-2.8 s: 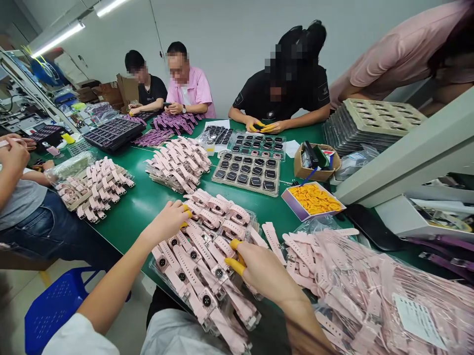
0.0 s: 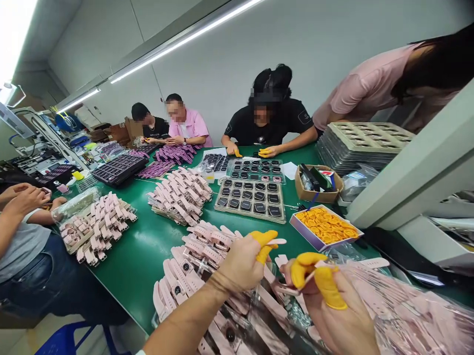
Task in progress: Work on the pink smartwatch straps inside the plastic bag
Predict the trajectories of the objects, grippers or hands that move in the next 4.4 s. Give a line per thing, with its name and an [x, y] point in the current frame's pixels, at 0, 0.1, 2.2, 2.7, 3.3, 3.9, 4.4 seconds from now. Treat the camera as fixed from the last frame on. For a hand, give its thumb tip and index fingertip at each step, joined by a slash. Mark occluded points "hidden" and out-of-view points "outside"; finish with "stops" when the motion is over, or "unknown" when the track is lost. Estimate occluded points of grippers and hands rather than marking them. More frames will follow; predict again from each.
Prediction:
pink smartwatch: [275, 276] [279, 277] [283, 248] [281, 248] [266, 247] [259, 246] [258, 246]
left hand: [267, 249]/[281, 239] [266, 254]/[281, 236] [288, 246]/[291, 238] [287, 233]/[285, 224] [267, 241]/[274, 235] [241, 214]/[245, 217] [247, 219]/[251, 220]

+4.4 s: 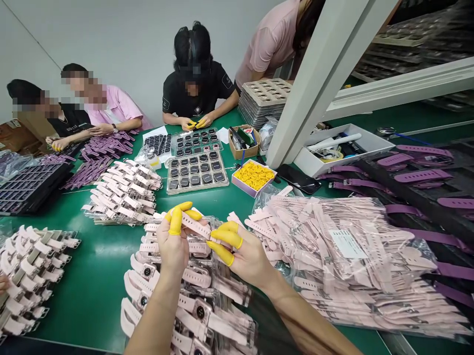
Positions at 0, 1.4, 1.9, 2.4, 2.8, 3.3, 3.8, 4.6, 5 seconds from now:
pink smartwatch: [200, 231] [227, 223] [209, 226] [208, 224] [227, 225] [221, 227] [215, 230] [220, 234] [220, 237]
left hand: [181, 210]/[190, 206] [213, 230]/[212, 211] [205, 221]/[207, 222] [203, 216]/[203, 221] [220, 233]/[221, 215] [209, 229]/[204, 209] [199, 229]/[209, 235] [216, 232]/[210, 243] [219, 235]/[219, 238]
right hand: [214, 241]/[209, 238] [221, 234]/[221, 226] [214, 238]/[212, 232] [215, 239]/[210, 234] [233, 229]/[233, 225] [228, 234]/[215, 224] [220, 238]/[216, 226] [226, 244]/[216, 228] [222, 247]/[211, 232]

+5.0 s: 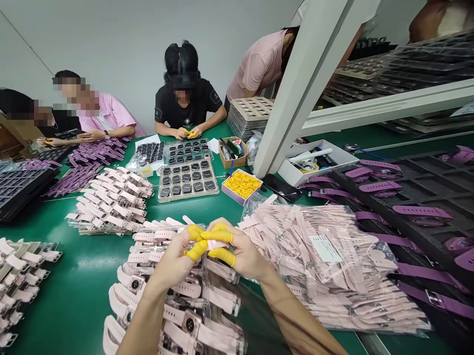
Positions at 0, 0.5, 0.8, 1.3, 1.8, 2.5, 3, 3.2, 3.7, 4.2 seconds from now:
pink smartwatch: [210, 245] [211, 245] [210, 254] [208, 260] [202, 256] [200, 263] [161, 286] [161, 283] [159, 290] [159, 290]
left hand: [210, 243]/[209, 246] [211, 243]/[203, 250] [206, 244]/[204, 239] [219, 250]/[203, 240] [230, 264]/[205, 244] [209, 251]/[198, 245] [156, 275]/[165, 276] [157, 274]/[167, 276] [125, 277]/[124, 277] [113, 274]/[109, 276]
right hand: [212, 255]/[202, 239] [207, 253]/[204, 241] [214, 265]/[206, 245] [212, 273]/[206, 252] [207, 269]/[204, 256] [208, 272]/[201, 247] [212, 258]/[206, 229] [213, 255]/[209, 228] [216, 254]/[210, 230] [213, 255]/[205, 236]

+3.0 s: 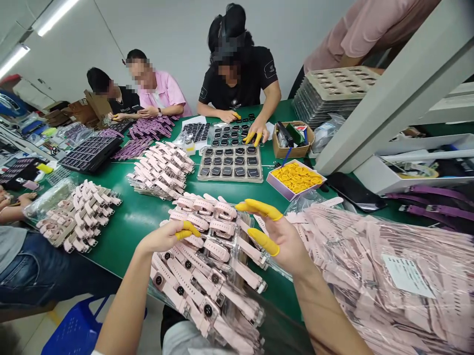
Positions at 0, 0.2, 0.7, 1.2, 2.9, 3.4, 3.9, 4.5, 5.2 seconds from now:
pink smartwatch: [195, 241] [194, 239] [219, 246] stops
pink smartwatch: hidden hidden [172, 235] [172, 235] [252, 229] [242, 226] [250, 223] [250, 219] [221, 216]
left hand: [193, 230]/[199, 235] [194, 230]/[201, 235] [166, 226]/[165, 227] [159, 220]/[155, 222] [236, 223]/[251, 201] [231, 218]/[242, 198] [237, 224]/[253, 205] [243, 229]/[254, 203] [197, 193]/[206, 193]
right hand: [249, 230]/[248, 203] [251, 227]/[251, 203] [254, 228]/[252, 206] [250, 227]/[245, 210] [265, 218]/[254, 205] [261, 215]/[260, 207] [264, 213]/[260, 206] [246, 215]/[250, 209] [229, 226]/[230, 214]

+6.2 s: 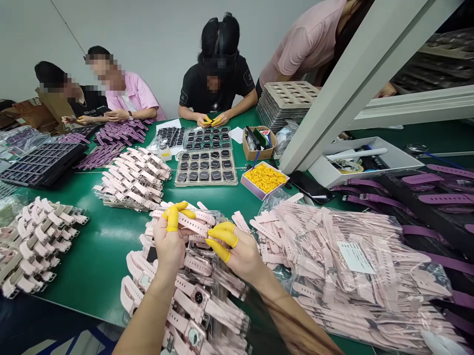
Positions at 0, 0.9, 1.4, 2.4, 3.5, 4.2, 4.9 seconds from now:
pink smartwatch: [197, 228] [204, 225] [223, 230] [217, 223] [219, 237] [221, 236] [227, 236]
left hand: [180, 209]/[184, 205] [210, 230]/[213, 218] [210, 235]/[214, 213] [204, 225]/[207, 231] [209, 232]/[204, 240] [222, 235]/[217, 242] [219, 232]/[211, 236]
right hand: [210, 241]/[207, 236] [215, 237]/[209, 233] [229, 235]/[223, 218] [223, 241]/[212, 224] [219, 248]/[215, 232] [219, 241]/[213, 230] [226, 245]/[220, 233]

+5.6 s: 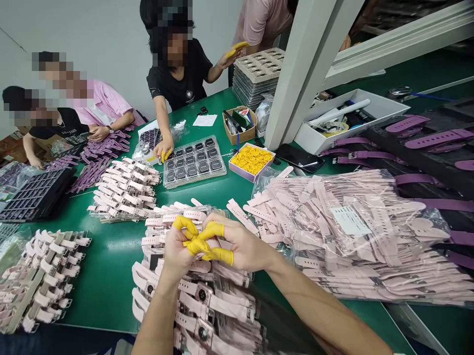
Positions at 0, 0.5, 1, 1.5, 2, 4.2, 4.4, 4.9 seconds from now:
pink smartwatch: [205, 246] [203, 246] [197, 253] [193, 259] [188, 273] [197, 267] [197, 267] hidden
pink smartwatch: [202, 295] [202, 295] [202, 295] [202, 295] [202, 295] [202, 295] [198, 296] [188, 310]
left hand: [210, 241]/[190, 234] [206, 242]/[189, 235] [201, 227]/[199, 232] [200, 230]/[202, 236] [190, 232]/[205, 236] [126, 301]/[136, 287] [130, 330]/[145, 332] [147, 312]/[165, 274]
right hand: [207, 257]/[200, 247] [203, 255]/[195, 246] [209, 252]/[202, 249] [204, 256]/[206, 255] [214, 273]/[206, 278] [235, 310]/[240, 312] [222, 304]/[234, 310] [227, 332]/[206, 319]

